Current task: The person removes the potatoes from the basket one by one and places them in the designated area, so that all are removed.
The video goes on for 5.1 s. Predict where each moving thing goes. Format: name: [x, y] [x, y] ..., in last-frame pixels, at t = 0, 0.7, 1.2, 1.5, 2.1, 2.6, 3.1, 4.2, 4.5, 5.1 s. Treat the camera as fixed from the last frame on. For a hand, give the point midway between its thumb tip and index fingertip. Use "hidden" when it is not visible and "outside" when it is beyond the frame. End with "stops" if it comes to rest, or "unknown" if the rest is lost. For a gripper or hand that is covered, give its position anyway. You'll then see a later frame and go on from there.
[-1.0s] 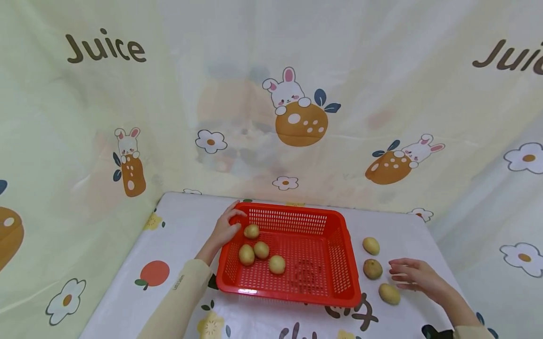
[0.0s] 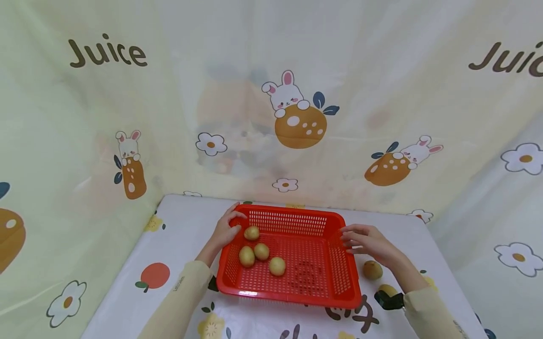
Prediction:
round yellow-brown potato: [261, 251] [261, 251] [261, 251] [261, 251] [261, 251] [261, 251] [262, 252] [279, 235] [289, 233] [319, 229]
right hand: [349, 231] [315, 225] [288, 222] [282, 224] [277, 231] [272, 238] [269, 242] [288, 224] [298, 223] [327, 219]

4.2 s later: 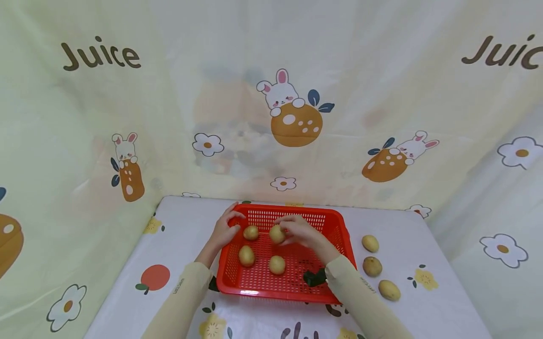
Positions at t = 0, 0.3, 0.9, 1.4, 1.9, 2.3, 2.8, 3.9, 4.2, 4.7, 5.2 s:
round yellow-brown potato: [277, 234] [287, 231] [317, 227] [342, 233] [368, 241] [385, 255] [393, 271] [403, 280] [402, 280] [399, 279] [390, 274]
right hand: [286, 223] [296, 221] [325, 217] [350, 222] [374, 230] [392, 245] [401, 259] [408, 271] [406, 269] [404, 266] [402, 262]

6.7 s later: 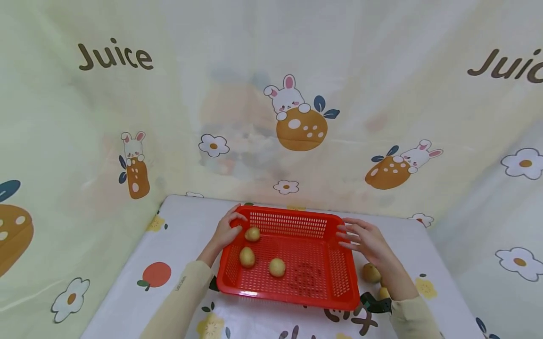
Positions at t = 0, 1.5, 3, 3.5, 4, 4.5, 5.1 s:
right hand: [351, 219] [294, 224] [276, 234] [268, 235] [266, 231] stops

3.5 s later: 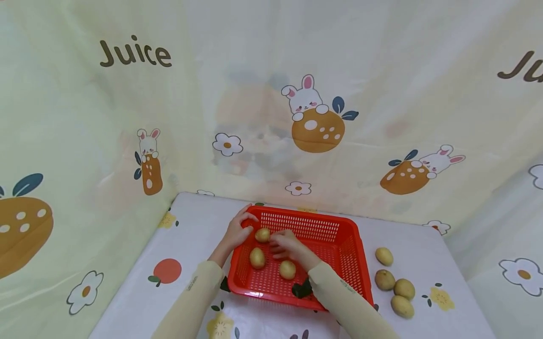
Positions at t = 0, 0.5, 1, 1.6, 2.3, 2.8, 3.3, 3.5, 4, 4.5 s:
small yellow potato: [262, 234] [262, 234] [262, 235] [261, 236] [261, 235] [261, 236] [265, 235] [270, 235] [284, 233] [314, 223]
right hand: [279, 237] [277, 232] [275, 229] [275, 230] [275, 231] [272, 230] [277, 229] [282, 229] [296, 226] [328, 216]

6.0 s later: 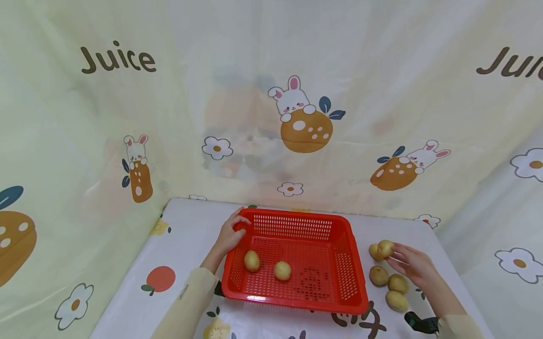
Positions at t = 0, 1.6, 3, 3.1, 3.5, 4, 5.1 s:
small yellow potato: [386, 249] [407, 266] hidden hidden hidden [419, 278] [419, 278]
right hand: [397, 242] [420, 259] [386, 234] [378, 231] [365, 224] [350, 220] [301, 240]

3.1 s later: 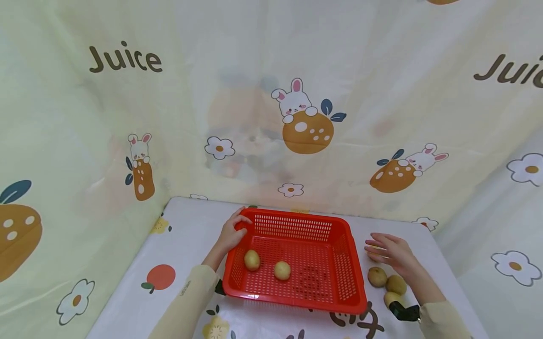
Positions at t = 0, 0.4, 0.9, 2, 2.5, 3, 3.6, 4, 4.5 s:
round pale yellow potato: [282, 270] [282, 270] [282, 270] [282, 270] [282, 270] [282, 271] [282, 269] [288, 258] [312, 234]
right hand: [377, 232] [364, 225] [350, 221] [300, 241] [292, 250] [287, 257] [287, 257] [294, 245] [321, 224]

